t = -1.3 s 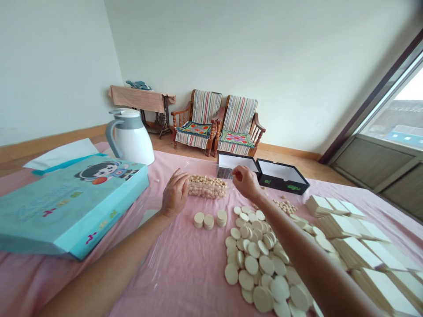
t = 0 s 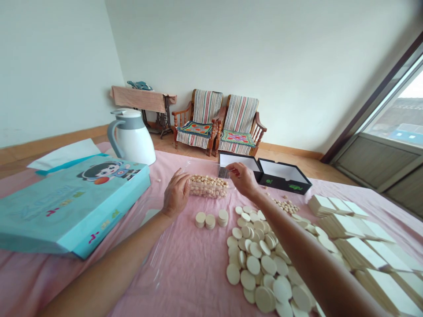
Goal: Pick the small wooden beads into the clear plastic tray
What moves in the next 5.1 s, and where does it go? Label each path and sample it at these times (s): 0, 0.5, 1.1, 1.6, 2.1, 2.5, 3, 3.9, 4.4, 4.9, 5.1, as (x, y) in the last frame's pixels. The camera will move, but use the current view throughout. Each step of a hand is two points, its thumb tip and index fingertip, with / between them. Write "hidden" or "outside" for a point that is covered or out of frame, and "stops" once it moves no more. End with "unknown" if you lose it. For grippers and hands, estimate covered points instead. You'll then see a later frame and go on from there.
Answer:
right hand: (233, 174)/(227, 170) (254, 193)/(251, 193) (254, 193)/(250, 192) (234, 171)/(231, 169) (258, 192)/(255, 192) (234, 174)/(231, 173) (255, 194)/(250, 193) (235, 175)/(230, 172) (255, 197)/(250, 197) (234, 176)/(230, 173) (255, 192)/(250, 192)

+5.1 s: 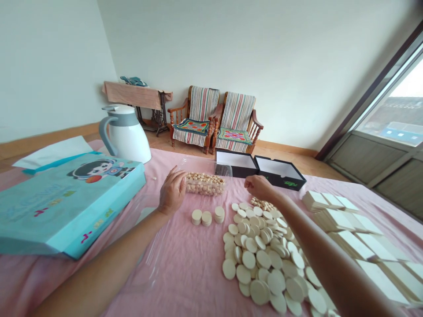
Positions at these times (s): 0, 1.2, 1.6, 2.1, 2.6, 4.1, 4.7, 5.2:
clear plastic tray with beads: (204, 182) (204, 182) (204, 182) (204, 182) (204, 182) (205, 183) (190, 175) (190, 175)
bunch of small wooden beads: (261, 203) (261, 203) (261, 203) (261, 203) hidden hidden (214, 192) (215, 194)
left hand: (184, 180)/(190, 173) (184, 180)/(189, 174) (183, 180)/(189, 174) (184, 180)/(189, 174) (184, 180)/(189, 174) (192, 182)/(190, 181) (179, 174)/(177, 176) (206, 215)/(209, 200)
right hand: (251, 189)/(246, 189) (257, 193)/(253, 194) (257, 199)/(252, 200) (234, 171)/(230, 168) (254, 195)/(250, 196) unknown

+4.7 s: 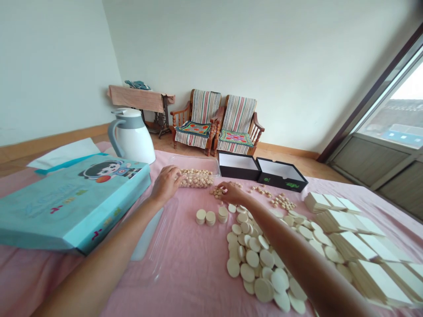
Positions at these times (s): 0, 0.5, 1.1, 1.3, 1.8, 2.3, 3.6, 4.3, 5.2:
three short stacks of wooden discs: (211, 217) (211, 217) (221, 214) (217, 217) (224, 243) stops
bunch of small wooden beads: (218, 192) (219, 194) (219, 194) (219, 194) (219, 194) hidden (211, 201) (205, 192) (205, 193)
left hand: (183, 174)/(182, 177) (211, 214)/(213, 200) (214, 226)/(218, 210) (212, 225)/(216, 214) (224, 256)/(224, 242) (231, 202)/(240, 203) (205, 211)/(214, 189) (224, 216)/(225, 214) (228, 215)/(227, 213)
right hand: (222, 197)/(219, 187) (243, 211)/(241, 206) (234, 217)/(229, 205) (223, 223)/(218, 211) (233, 247)/(229, 235) (288, 208)/(284, 194) (216, 205)/(209, 197) (266, 207)/(262, 204) (262, 199)/(257, 199)

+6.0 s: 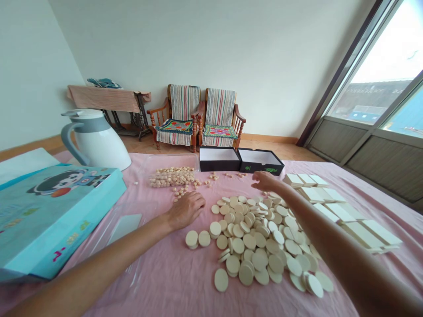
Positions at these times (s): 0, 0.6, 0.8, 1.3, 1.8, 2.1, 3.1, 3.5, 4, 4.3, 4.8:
clear plastic lid with white label: (119, 241) (119, 241) (119, 241) (119, 241) (119, 241) (119, 241) (119, 253) (118, 257) (124, 245) (135, 211) (239, 179)
bunch of small wooden beads: (182, 193) (185, 190) (186, 192) (182, 196) (180, 200) (185, 203) (182, 208) stops
left hand: (204, 208)/(204, 210) (186, 207)/(186, 210) (183, 205)/(188, 204) (180, 204)/(186, 201) (177, 202)/(183, 197) (175, 203)/(182, 198) unknown
right hand: (252, 186)/(252, 182) (239, 191)/(236, 190) (217, 190)/(215, 186) (235, 181)/(233, 177) (211, 177)/(211, 175) (200, 192)/(192, 191) (219, 213)/(212, 210) (238, 208)/(232, 207) (238, 209)/(232, 208) (247, 205)/(240, 201) (274, 192)/(266, 187)

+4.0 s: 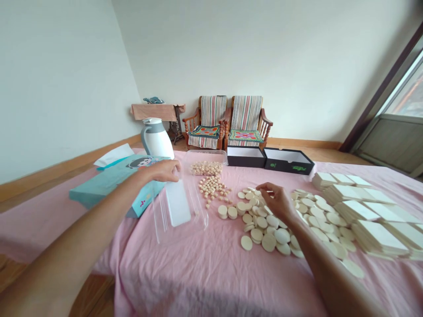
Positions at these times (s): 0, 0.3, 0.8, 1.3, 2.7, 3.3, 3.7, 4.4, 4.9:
clear plastic tray with beads: (206, 166) (206, 166) (206, 166) (206, 166) (206, 166) (206, 166) (205, 164) (190, 176) (185, 183)
clear plastic lid with white label: (178, 203) (186, 179) (262, 169) (263, 180) stops
left hand: (175, 179)/(180, 173) (175, 162)/(178, 158) (251, 165)/(246, 165) (231, 179)/(234, 176) (221, 192)/(222, 192) (206, 177)/(212, 173) (187, 165)/(190, 161) (197, 182)/(196, 180) (178, 196)/(180, 189)
right hand: (261, 191)/(256, 191) (269, 185)/(262, 183) (295, 177)/(287, 174) (283, 182)/(276, 180) (269, 190)/(264, 190) (264, 194)/(260, 194) (262, 196)/(258, 197) (260, 197)/(255, 198) (243, 194)/(238, 194)

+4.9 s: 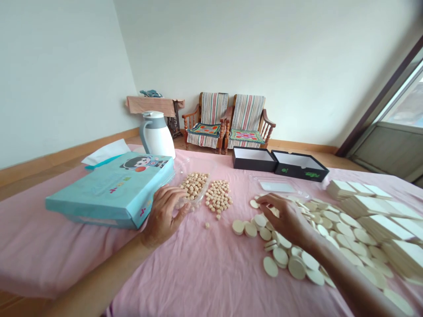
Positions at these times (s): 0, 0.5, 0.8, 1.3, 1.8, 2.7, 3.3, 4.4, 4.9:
left hand: (187, 205)/(189, 197) (178, 196)/(172, 180) (170, 192)/(164, 176) (172, 194)/(177, 184) (176, 196)/(181, 200) stops
right hand: (264, 206)/(257, 205) (232, 201)/(227, 198) (231, 191)/(227, 189) (215, 167)/(213, 169) (231, 184)/(228, 183) (230, 181)/(224, 180) (200, 173)/(196, 171) (203, 172)/(201, 170) (230, 199)/(230, 197)

